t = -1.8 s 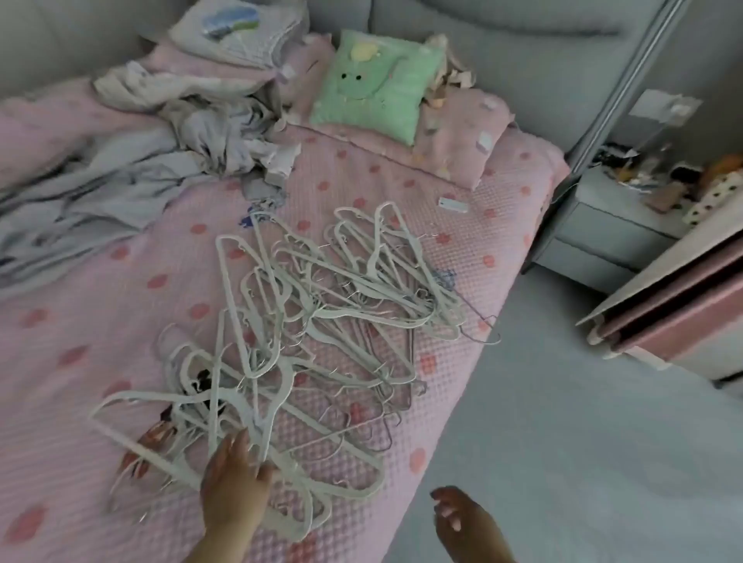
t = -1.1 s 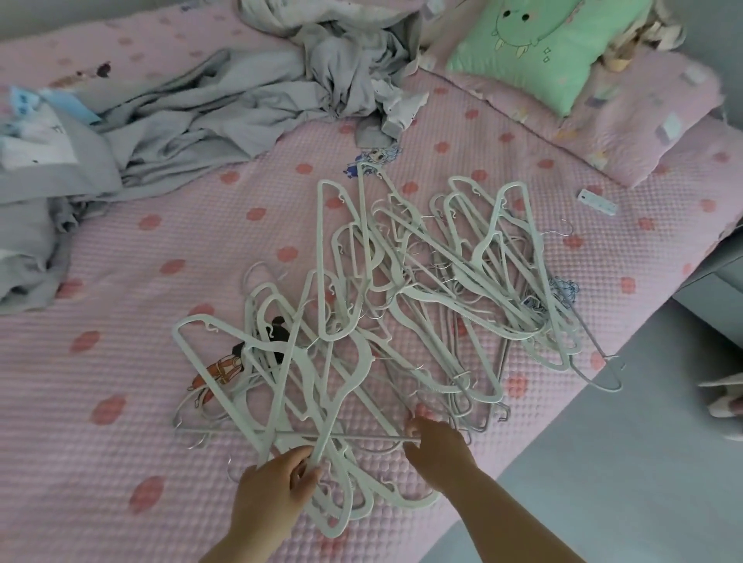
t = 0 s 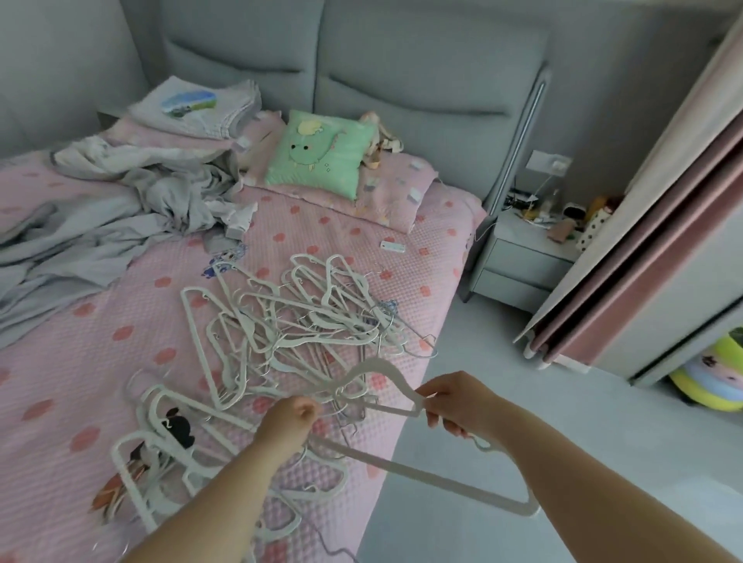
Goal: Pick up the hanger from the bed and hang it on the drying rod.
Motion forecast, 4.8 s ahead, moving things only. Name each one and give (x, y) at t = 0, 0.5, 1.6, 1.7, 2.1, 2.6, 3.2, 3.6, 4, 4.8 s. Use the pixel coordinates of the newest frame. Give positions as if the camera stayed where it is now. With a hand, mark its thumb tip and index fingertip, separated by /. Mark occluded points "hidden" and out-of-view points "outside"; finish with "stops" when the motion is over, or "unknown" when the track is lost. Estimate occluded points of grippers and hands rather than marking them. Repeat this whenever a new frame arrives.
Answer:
white plastic hanger with metal hook: (404, 432) (373, 428) (433, 374) (479, 366) outside outside outside outside outside outside
left hand: (312, 402)/(320, 403) (269, 455)/(265, 447) (329, 386)/(335, 386) (395, 354)/(407, 362) outside outside outside outside outside outside
right hand: (431, 402)/(407, 403) (413, 410)/(394, 407) (451, 356)/(439, 344) (489, 357)/(477, 336) outside outside outside outside outside outside

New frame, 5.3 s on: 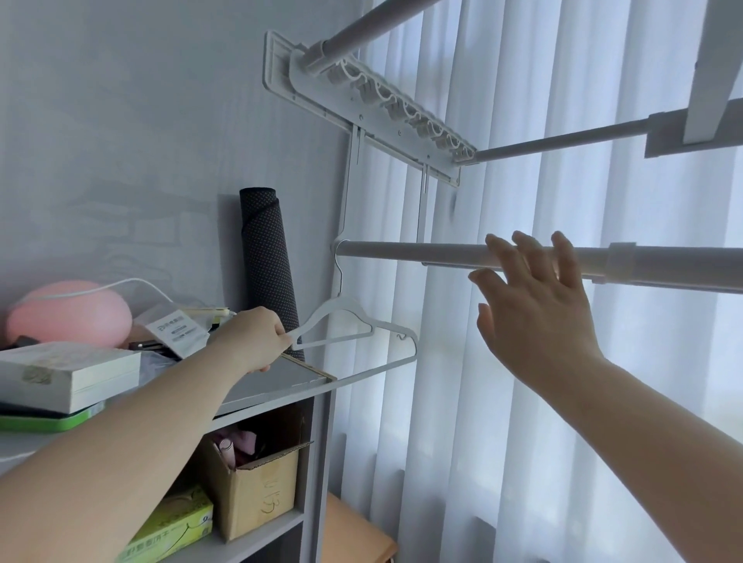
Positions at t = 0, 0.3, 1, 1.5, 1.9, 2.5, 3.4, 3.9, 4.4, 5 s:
left hand: (291, 333)/(288, 352) (275, 341)/(265, 319) unknown
right hand: (495, 312)/(491, 284) (453, 339)/(441, 321) unknown

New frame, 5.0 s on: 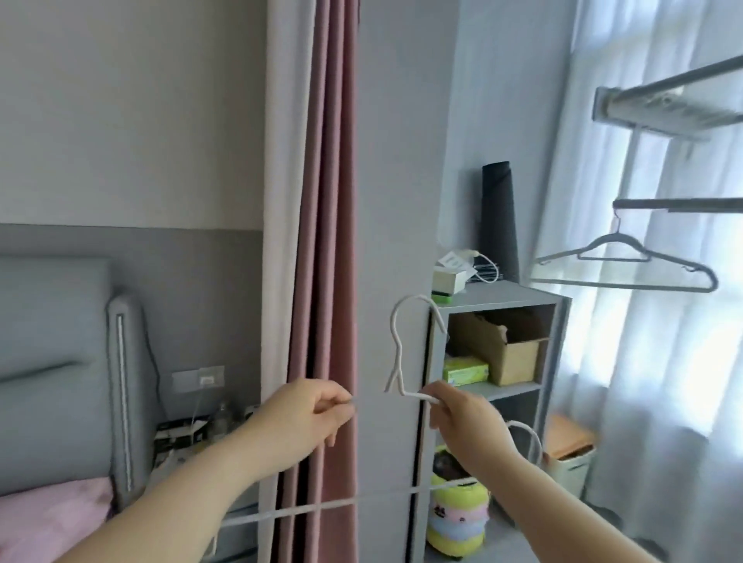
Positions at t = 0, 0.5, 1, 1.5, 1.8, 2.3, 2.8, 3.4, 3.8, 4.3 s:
thin gray wire hanger: (383, 450) (540, 316) (611, 273) (646, 247) (639, 253) (632, 260) (633, 259) (631, 266) stops
left hand: (358, 397)/(363, 415) (512, 292)/(519, 281) (586, 248)/(589, 245) (619, 224)/(608, 232) (600, 235)/(596, 239) (597, 248)/(593, 250) (618, 250)/(604, 244) (564, 258)/(559, 259) (391, 355)/(399, 363) outside
right hand: (431, 390)/(414, 384) (571, 297)/(569, 307) (670, 253)/(664, 246) (714, 216)/(712, 191) (725, 241)/(725, 216) (726, 242)/(725, 214) (719, 225)/(721, 198) (614, 247)/(604, 240) (459, 315)/(449, 320) outside

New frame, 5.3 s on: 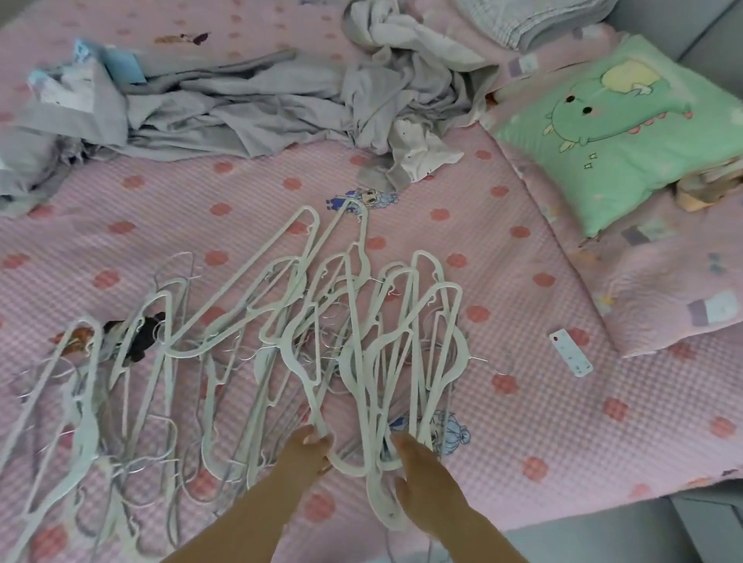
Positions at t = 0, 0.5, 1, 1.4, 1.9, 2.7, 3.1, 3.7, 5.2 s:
white plastic hanger with metal hook: (325, 362) (322, 312) (622, 350) hidden hidden hidden hidden hidden hidden
left hand: (330, 440)/(328, 439) (334, 376)/(342, 382) (463, 340)/(466, 368) outside unknown
right hand: (393, 464)/(385, 420) (416, 453)/(407, 421) (715, 378)/outside unknown

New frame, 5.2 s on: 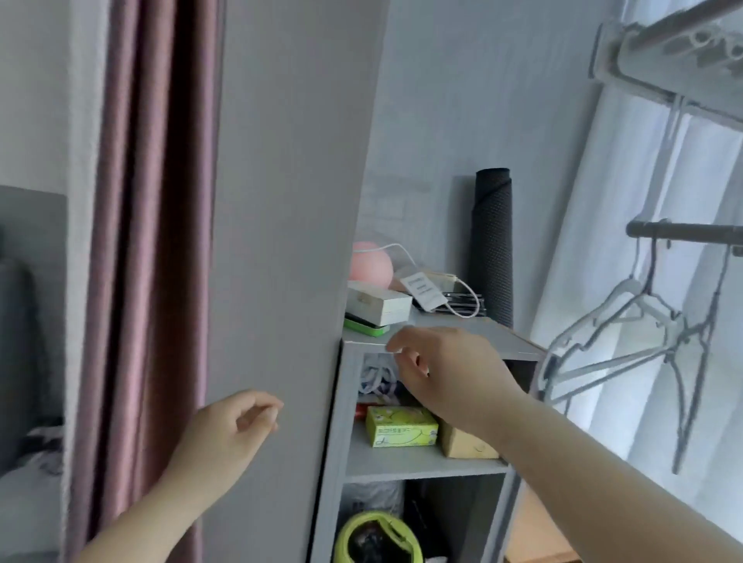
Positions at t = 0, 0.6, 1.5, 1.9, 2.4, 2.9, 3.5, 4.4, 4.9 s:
right hand: (393, 341)/(373, 331) outside unknown

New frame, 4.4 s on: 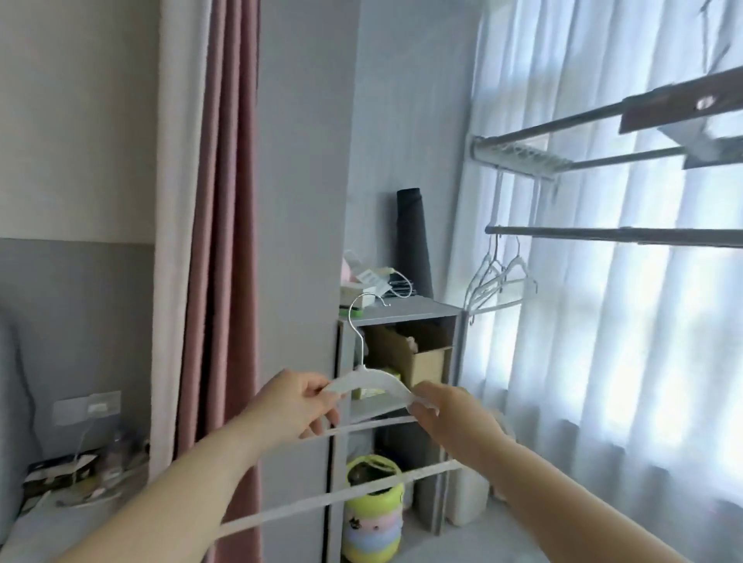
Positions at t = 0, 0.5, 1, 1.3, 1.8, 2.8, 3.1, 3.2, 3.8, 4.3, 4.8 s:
white plastic hanger with metal hook: (366, 435) (503, 366) (516, 275) (527, 270) (542, 286) (551, 282) hidden hidden hidden hidden hidden
left hand: (338, 390)/(347, 401) (477, 346)/(478, 356) (501, 264)/(500, 273) (508, 260)/(512, 268) (521, 275)/(523, 281) (390, 342)/(402, 341) (203, 530)/(225, 530) outside unknown
right hand: (408, 395)/(401, 388) (547, 348)/(543, 353) (595, 280)/(590, 255) (618, 243)/(616, 220) (620, 246)/(614, 222) (478, 326)/(463, 321) (352, 422)/(347, 431) (285, 499)/(265, 482) unknown

